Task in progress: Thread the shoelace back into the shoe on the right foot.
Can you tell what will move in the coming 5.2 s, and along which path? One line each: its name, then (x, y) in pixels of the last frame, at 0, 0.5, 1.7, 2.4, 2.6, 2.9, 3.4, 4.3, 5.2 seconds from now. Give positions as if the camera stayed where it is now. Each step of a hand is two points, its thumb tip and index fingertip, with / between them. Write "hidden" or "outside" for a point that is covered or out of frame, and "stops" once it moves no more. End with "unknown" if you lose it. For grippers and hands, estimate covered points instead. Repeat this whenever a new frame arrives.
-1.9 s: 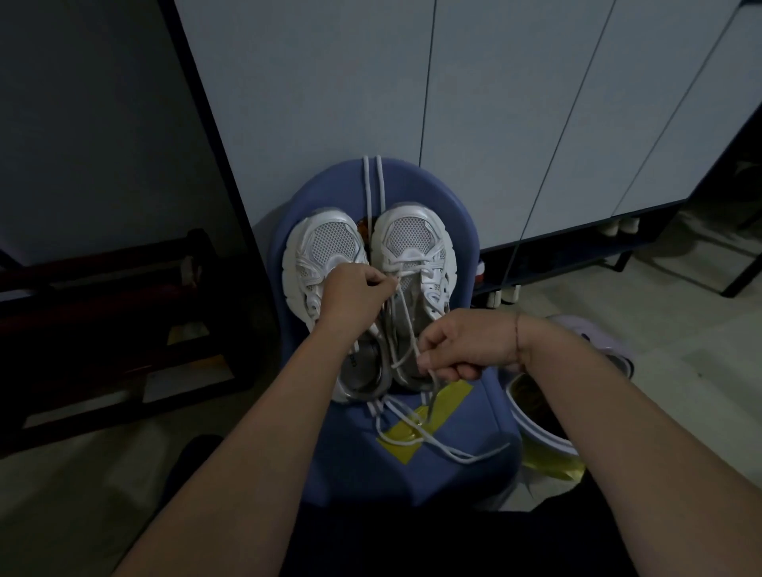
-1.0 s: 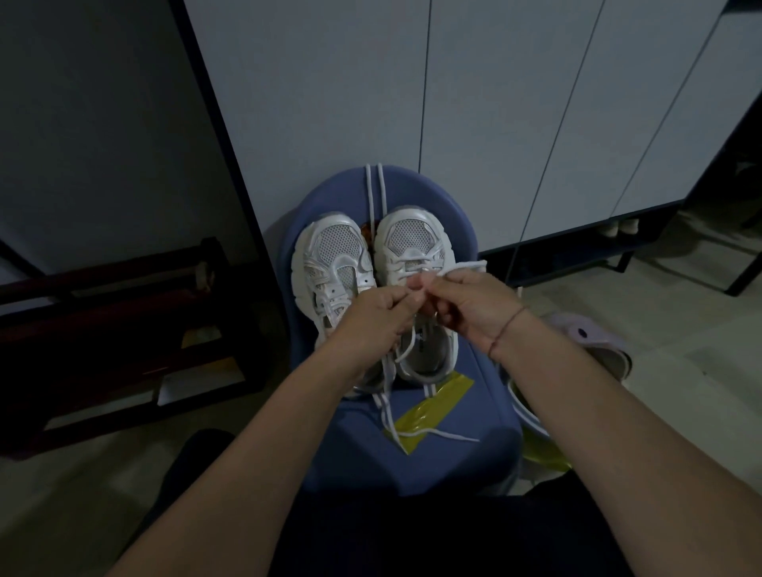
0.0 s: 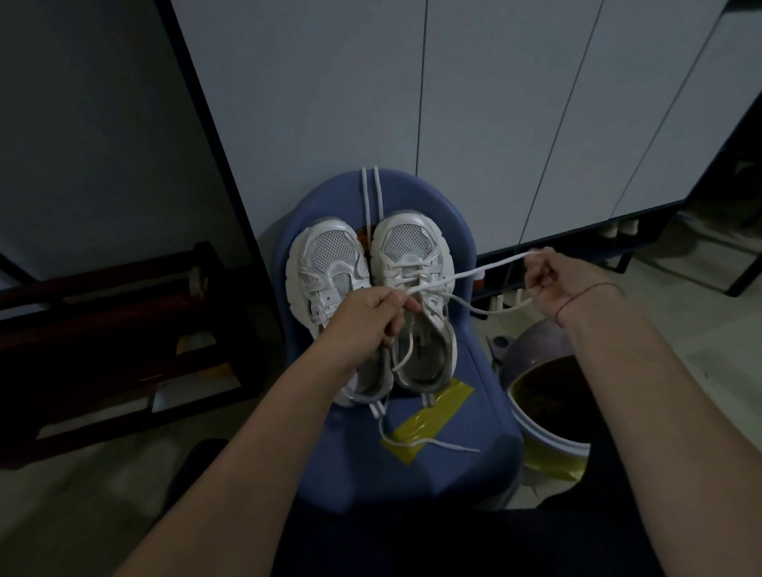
white shoelace: (446, 281) (424, 288) (433, 285) (431, 283) (428, 286) (437, 286) (439, 303) (441, 308) (445, 323)
left hand: (398, 290)/(416, 312) (420, 284)/(427, 310) (420, 288)/(436, 288) (412, 284)/(436, 286) (424, 290)/(435, 289) (432, 293)/(442, 291) (441, 322)/(445, 329) (454, 317)/(455, 324) (452, 314)/(465, 322)
right hand: (534, 248)/(532, 248) (426, 294)/(420, 298) (444, 279)/(442, 282) (442, 283)/(438, 285) (422, 300)/(440, 281) (441, 303)/(442, 289) (447, 297)/(459, 286) (443, 300)/(448, 297) (442, 298)/(447, 296)

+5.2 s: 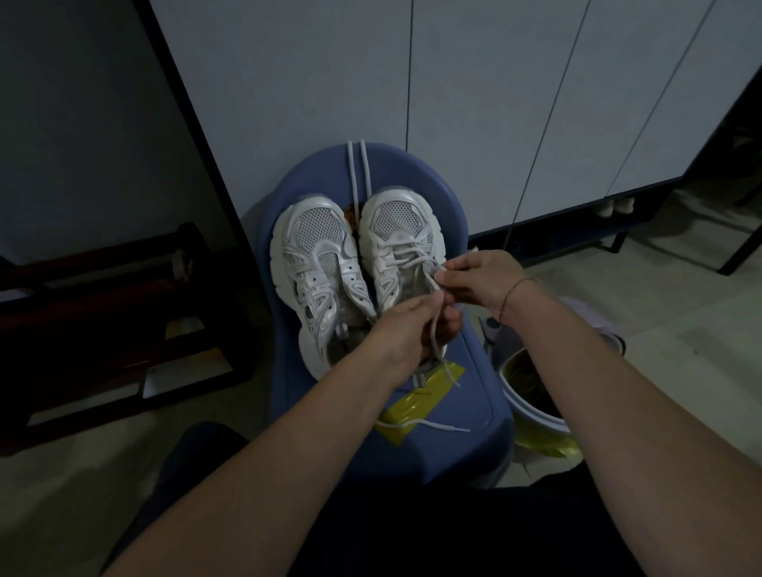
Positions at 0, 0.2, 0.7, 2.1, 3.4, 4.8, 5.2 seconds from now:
white shoelace: (435, 303) (447, 319) (424, 310) (428, 314) (445, 304) (369, 265) (411, 249)
left hand: (442, 294)/(455, 302) (475, 380)/(480, 396) (422, 285)/(446, 298) (435, 311)/(452, 311) (430, 326)/(432, 331) (363, 257)/(372, 285) (362, 273)/(377, 294)
right hand: (432, 279)/(437, 276) (432, 277)/(438, 274) (430, 277)/(436, 276) (431, 277)/(434, 273) (446, 290)/(455, 306) (369, 271)/(367, 276) (470, 211)/(471, 232)

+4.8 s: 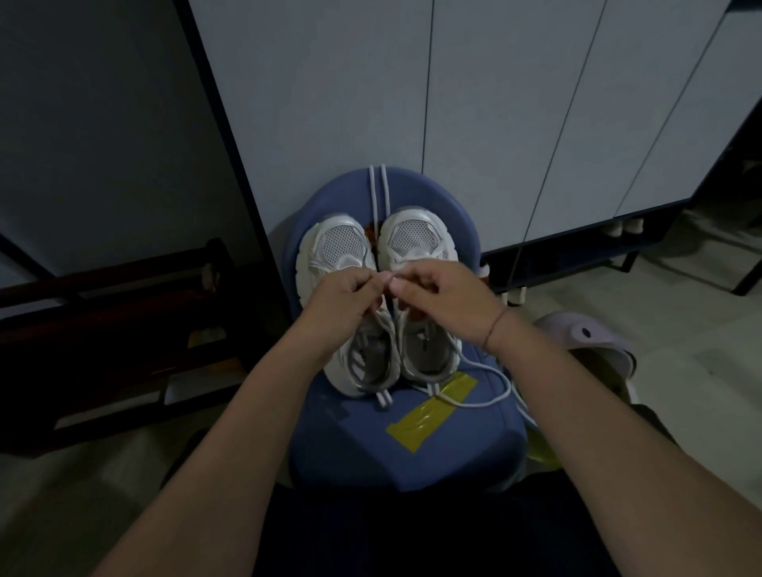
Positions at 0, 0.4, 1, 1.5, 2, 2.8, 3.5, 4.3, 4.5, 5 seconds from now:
white shoelace: (391, 278) (428, 264) (405, 255) (401, 257) (409, 267) (409, 276) (406, 279) (405, 282) (403, 283) (408, 304)
left hand: (385, 271)/(392, 296) (383, 285)/(397, 305) (375, 264)/(378, 270) (392, 276)/(388, 277) (401, 277)/(395, 277) (408, 295)/(397, 281) (395, 290)/(395, 278) stops
right hand: (390, 283)/(388, 288) (483, 230)/(484, 249) (425, 276)/(431, 302) (406, 300)/(401, 288) (410, 296)/(403, 288) (413, 293)/(413, 303) (405, 291)/(405, 303) (408, 293)/(404, 302) (405, 293)/(407, 310) (414, 318)/(420, 334)

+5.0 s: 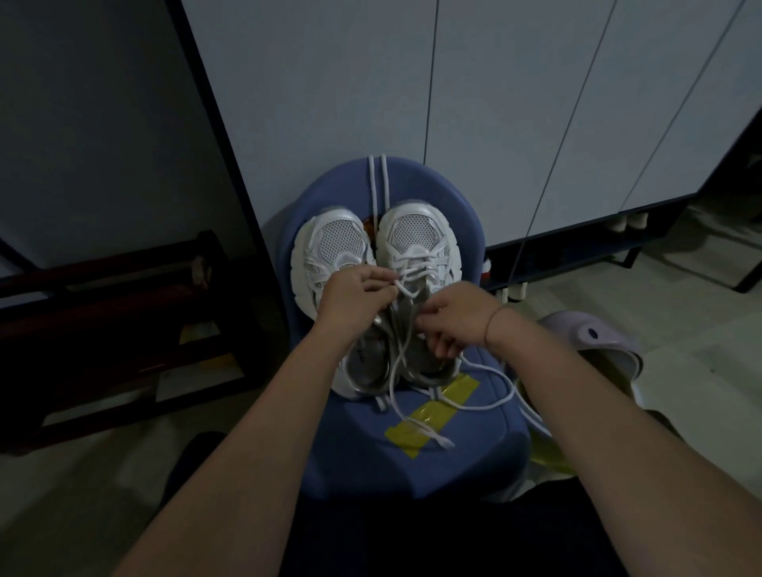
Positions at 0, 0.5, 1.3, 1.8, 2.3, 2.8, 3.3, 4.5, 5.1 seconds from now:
white shoelace: (410, 303) (406, 306) (441, 257) (420, 259) (421, 279) (418, 281) (413, 272) (418, 268) (421, 270)
left hand: (395, 289)/(400, 276) (396, 288)/(397, 276) (388, 255)/(400, 263) (353, 253)/(365, 263) (398, 268)/(399, 287) (407, 276)/(411, 293) (394, 275)/(402, 292) (404, 277)/(406, 275) (412, 277)/(409, 275)
right hand: (416, 319)/(422, 336) (402, 330)/(420, 343) (475, 246)/(473, 271) (472, 252)/(470, 277) (446, 274)/(440, 294) (439, 269)/(430, 294) (430, 296)/(412, 308) (430, 291)/(420, 292) (429, 291)/(419, 293)

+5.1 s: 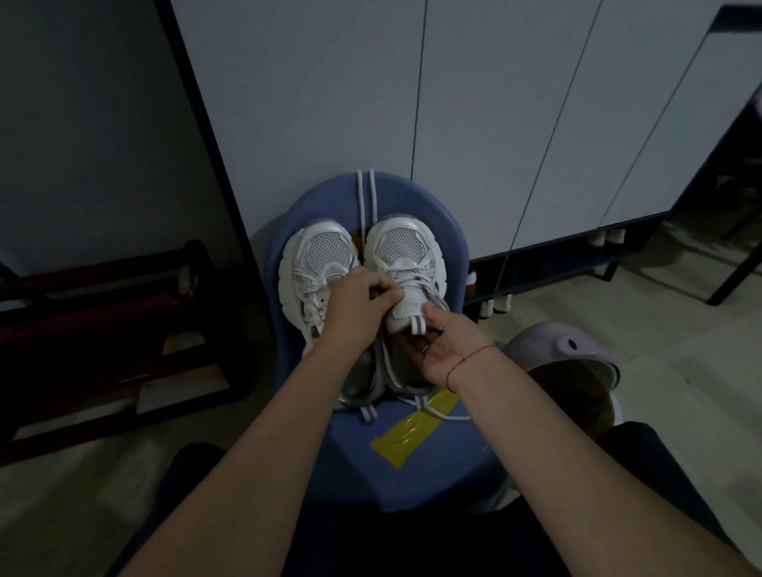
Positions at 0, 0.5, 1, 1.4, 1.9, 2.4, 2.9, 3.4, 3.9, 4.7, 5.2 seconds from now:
white shoelace: (407, 282) (382, 301) (397, 291) (397, 292) (403, 290) (443, 284) (412, 290) (443, 297) (454, 341) (447, 282) (447, 271)
left hand: (399, 289)/(396, 287) (401, 313)/(422, 344) (414, 301)/(434, 313) (412, 303)/(434, 310) (415, 301)/(428, 310) (416, 304)/(426, 312) (414, 303)/(434, 312) (414, 304)/(422, 313) (412, 304)/(423, 313) (415, 289)/(436, 310) (398, 284)/(415, 306)
right hand: (415, 303)/(405, 305) (425, 302)/(410, 327) (418, 286)/(418, 285) (420, 285)/(424, 296) (454, 266)/(458, 266) (509, 256)/(507, 270) (418, 291)/(423, 295) (453, 289)/(461, 320) (451, 317)/(458, 355) (486, 262)/(472, 282) (504, 248)/(503, 270)

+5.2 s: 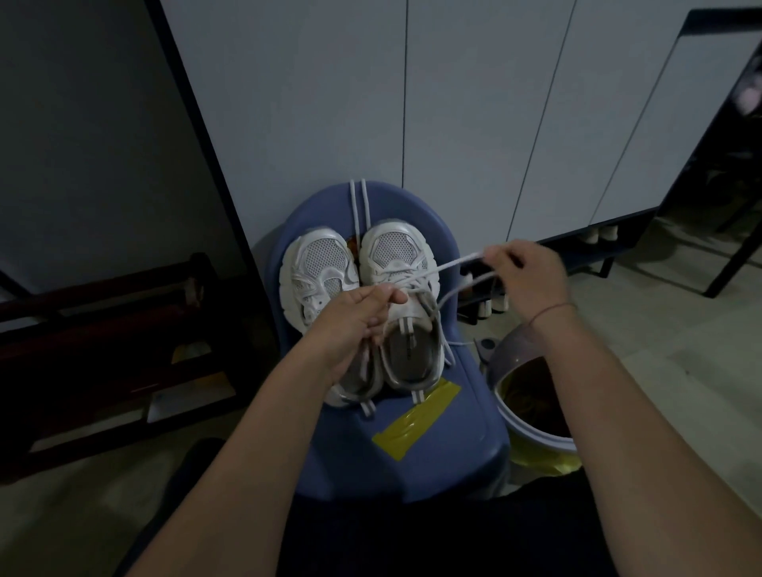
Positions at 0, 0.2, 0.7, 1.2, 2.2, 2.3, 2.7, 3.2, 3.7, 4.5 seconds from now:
white shoelace: (435, 270) (437, 293) (423, 291) (421, 291) (416, 292) (416, 292) (416, 291) (412, 292) (423, 300) (396, 290)
left hand: (388, 284)/(405, 303) (388, 287)/(402, 308) (397, 294)/(416, 311) (388, 294)/(396, 326) (405, 306)/(411, 321) (404, 306)/(412, 322) (404, 305)/(412, 322) (407, 308)/(411, 323) (403, 311)/(414, 329) (393, 298)/(392, 290)
right hand: (486, 246)/(487, 267) (492, 263)/(490, 256) (443, 279)/(439, 279) (426, 287)/(425, 289) (426, 288)/(423, 289) (423, 289)/(421, 290) (422, 291)/(419, 284) (415, 292)/(415, 287) (425, 283)/(430, 306) (413, 310)/(392, 306)

